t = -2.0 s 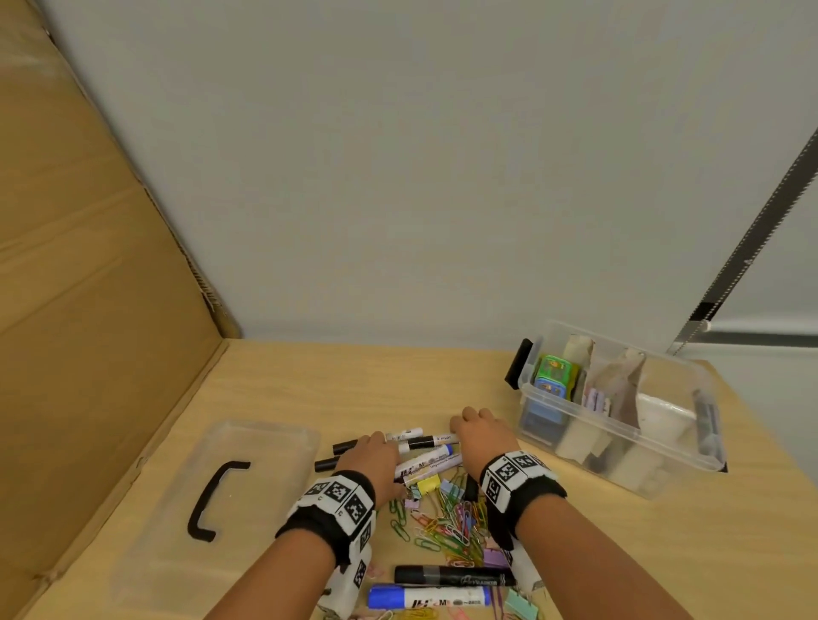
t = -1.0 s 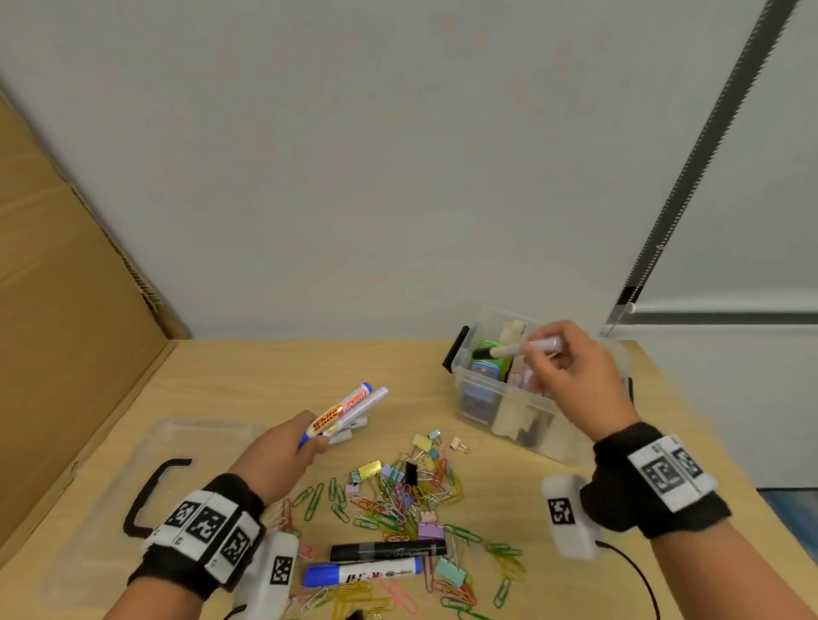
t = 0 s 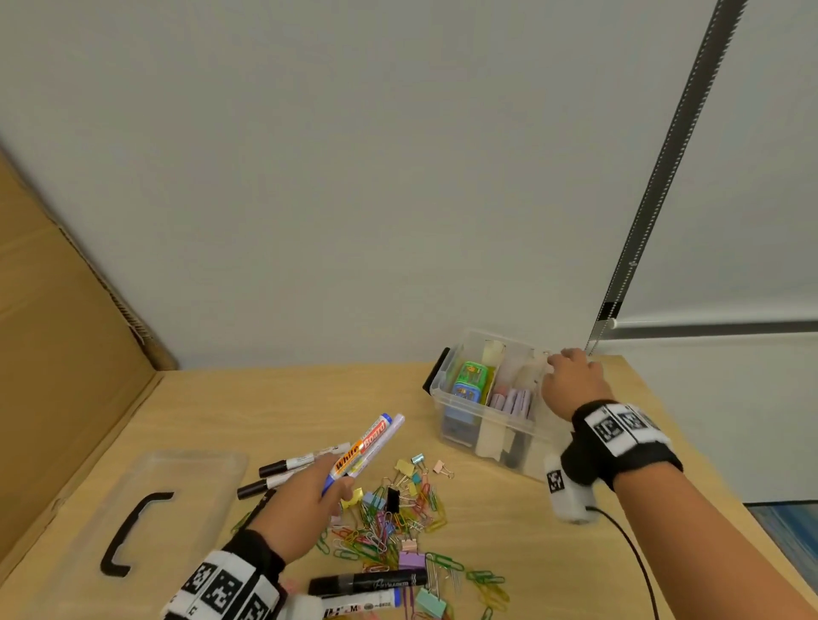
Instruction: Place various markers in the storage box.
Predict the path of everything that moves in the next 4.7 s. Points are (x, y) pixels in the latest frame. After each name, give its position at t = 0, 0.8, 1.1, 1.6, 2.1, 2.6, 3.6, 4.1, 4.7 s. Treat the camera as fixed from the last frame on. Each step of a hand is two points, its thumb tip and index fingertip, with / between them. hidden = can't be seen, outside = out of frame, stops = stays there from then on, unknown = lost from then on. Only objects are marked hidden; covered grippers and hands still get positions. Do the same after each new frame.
pair of white and blue whiteboard markers: (364, 451) (540, 370) (531, 381) (517, 400) stops
pair of thin white markers with black caps: (294, 469) (294, 469) (294, 469) (294, 469) (294, 469) (305, 463) (244, 470) (257, 508) (251, 481)
thick blue-capped marker and black marker: (362, 592) (362, 592) (362, 592) (362, 592) (362, 592) (351, 585) (378, 489) (378, 500) (388, 497)
left hand: (350, 475)/(358, 461) (519, 390)/(511, 394) (523, 398)/(513, 356) (454, 405)/(464, 389) (272, 494)/(272, 470) (281, 483)/(292, 460) (233, 504)/(231, 502) (231, 545)/(230, 528) (243, 518)/(235, 507)
right hand: (552, 378)/(551, 360) (575, 412)/(597, 382) (575, 410)/(598, 381) (576, 413)/(592, 381) (405, 483)/(400, 484) (345, 597)/(344, 559) (373, 506)/(371, 502) (376, 521)/(372, 511) (387, 511)/(372, 502)

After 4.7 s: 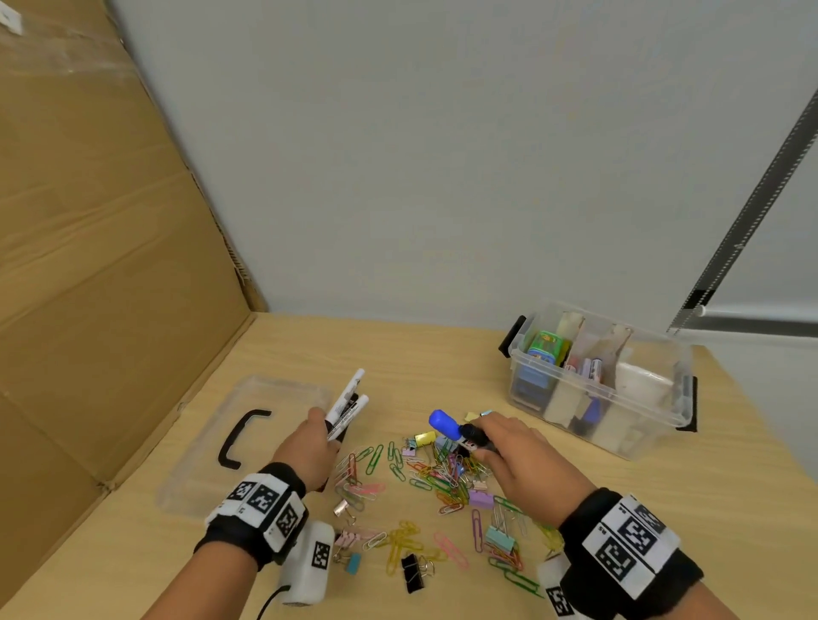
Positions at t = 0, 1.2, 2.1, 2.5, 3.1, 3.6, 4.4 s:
pair of thin white markers with black caps: (344, 408) (422, 379) (603, 315) (602, 316) (606, 326) (620, 346) (599, 353)
thick blue-capped marker and black marker: (468, 437) (595, 369) (598, 372) (598, 372) (598, 372) hidden hidden
slim black pen: (339, 428) (419, 411) (590, 352) hidden hidden hidden hidden
left hand: (336, 437)/(329, 428) (422, 407)/(417, 396) (599, 339)/(586, 326) (594, 337)/(583, 332) (604, 342)/(595, 331) (600, 368)/(611, 351) (594, 378)/(586, 372)
right hand: (473, 445)/(459, 436) (630, 361)/(599, 354) (658, 387)/(687, 364) stops

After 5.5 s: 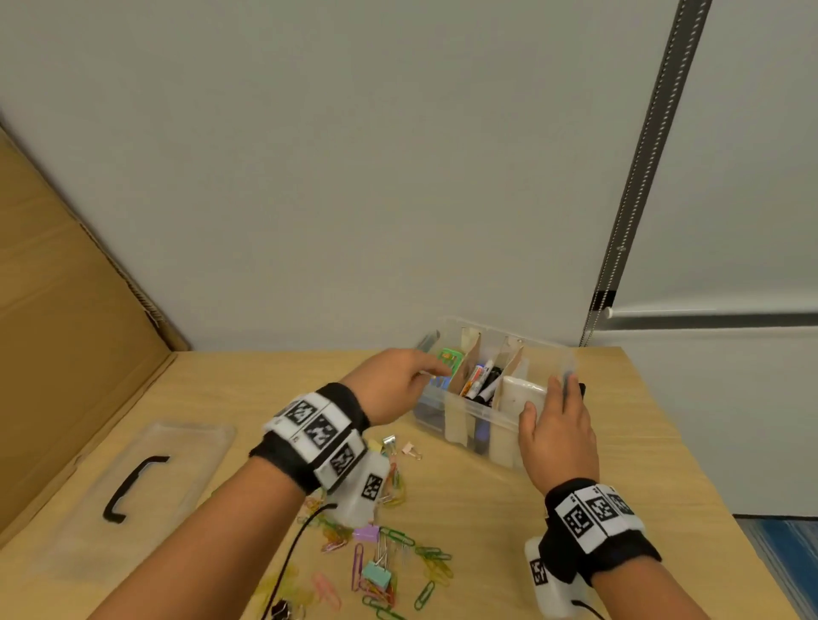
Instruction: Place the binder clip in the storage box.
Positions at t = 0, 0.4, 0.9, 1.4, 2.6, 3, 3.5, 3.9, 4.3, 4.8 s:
large black binder clip: (281, 610) (281, 610) (279, 608) (278, 549) hidden (253, 461) (302, 459) (336, 456) hidden hidden
mint green binder clip: (376, 575) (376, 575) (366, 574) (365, 544) hidden (416, 509) hidden hidden hidden hidden
purple binder clip: (366, 533) (366, 533) (366, 533) (366, 533) (360, 540) (387, 505) (529, 350) hidden hidden hidden
left hand: (425, 373)/(452, 369) (317, 507)/(319, 511) outside/(300, 595) (285, 566)/(305, 545) (303, 481)/(298, 475) (284, 458)/(290, 461) (336, 452)/(340, 457) (373, 446)/(378, 446) (529, 363)/(528, 352) (549, 383)/(546, 343)
right hand: (528, 406)/(554, 380) (410, 471)/(408, 465) (362, 578)/(353, 554) (363, 557)/(355, 540) (349, 543)/(361, 529) (372, 513)/(390, 509) (525, 361)/(530, 366) (552, 376)/(547, 361) (547, 409)/(556, 378) (548, 408)/(556, 377)

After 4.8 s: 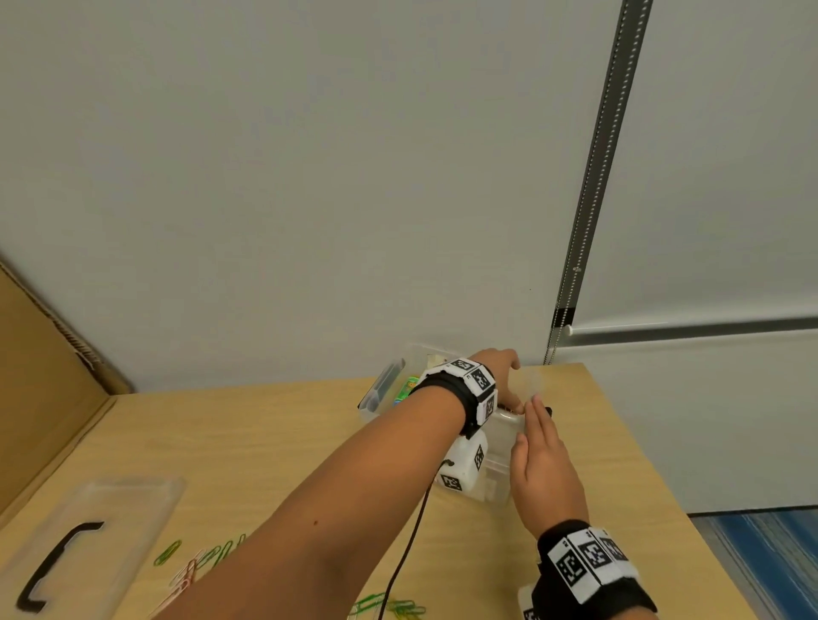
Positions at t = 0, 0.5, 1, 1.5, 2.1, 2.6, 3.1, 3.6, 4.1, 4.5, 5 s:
black binder clip: (321, 526) (321, 526) (322, 526) (344, 494) (352, 502) (360, 514) (392, 512) (500, 373) hidden hidden hidden
gold binder clip: (284, 522) (284, 522) (285, 522) (263, 529) (249, 532) hidden hidden hidden hidden hidden hidden
light blue binder clip: (301, 525) (301, 525) (301, 525) (301, 525) (301, 525) (301, 525) (302, 519) (302, 501) (353, 459) hidden hidden
left hand: (519, 407)/(514, 365) (341, 433)/(359, 424) (282, 526)/(302, 500) (261, 538)/(266, 519) (252, 545)/(254, 523) (290, 490)/(273, 506) (308, 524)/(292, 515) (311, 509)/(301, 494) (363, 470)/(355, 451) (499, 391)/(494, 363) (512, 387)/(525, 360)
right hand: (520, 436)/(525, 401) (509, 444)/(522, 405) (316, 515)/(319, 492) (333, 504)/(338, 486) (336, 514)/(338, 501) (344, 514)/(342, 515) (369, 509)/(363, 514) (493, 360)/(494, 374) (507, 424)/(519, 397) (518, 429)/(524, 390) (517, 428)/(526, 390)

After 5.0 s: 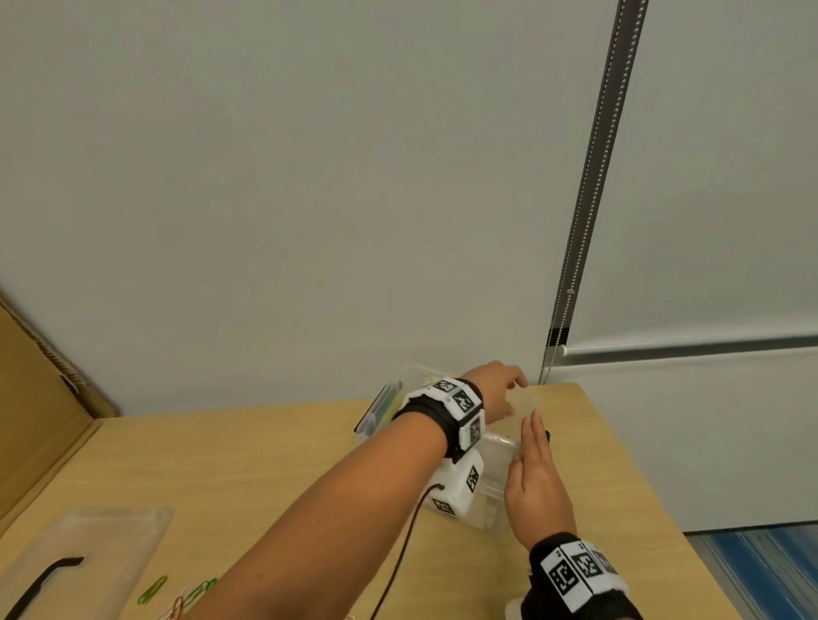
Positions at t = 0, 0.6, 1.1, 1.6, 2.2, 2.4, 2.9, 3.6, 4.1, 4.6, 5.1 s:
pale yellow binder clip: (333, 521) (333, 521) hidden hidden hidden hidden (259, 515) hidden hidden hidden hidden
small lilac binder clip: hidden hidden hidden hidden hidden hidden hidden (283, 593) (264, 596) (263, 596) (265, 587)
left hand: (510, 411)/(522, 384) (303, 535)/(319, 518) (343, 525)/(327, 507) (294, 505)/(291, 508) (347, 510)/(365, 495) (338, 509)/(348, 500) (272, 511)/(277, 511) outside/(290, 601) (246, 600)/(273, 563) (262, 582)/(261, 584) (269, 586)/(273, 575)
right hand: (516, 454)/(524, 414) (424, 504)/(414, 484) (376, 519)/(371, 508) (342, 509)/(349, 525) (353, 520)/(347, 520) (348, 527)/(338, 515) (345, 520)/(350, 530) (346, 590)/(331, 597) outside/(333, 608) (345, 590)/(323, 604) (301, 599)/(295, 596)

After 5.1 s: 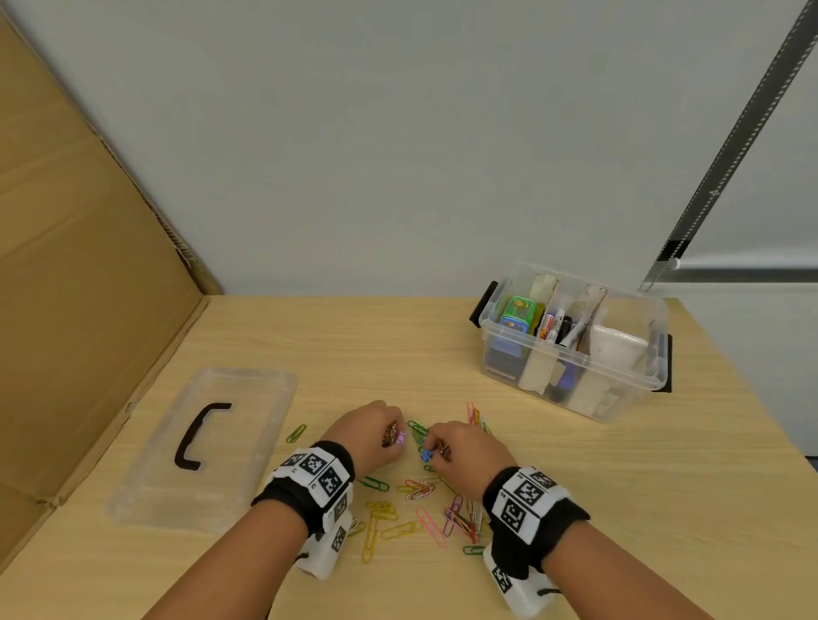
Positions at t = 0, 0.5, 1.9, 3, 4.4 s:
small lilac binder clip: (399, 438) (384, 409) (372, 398) (389, 413) (241, 441)
left hand: (404, 437)/(403, 430) (382, 412)/(388, 408) (365, 394)/(375, 399) (387, 413)/(394, 412) (242, 428)/(250, 442)
right hand: (434, 450)/(426, 447) (440, 438)/(438, 444) (444, 427)/(449, 437) (405, 424)/(404, 422) (345, 497)/(346, 500)

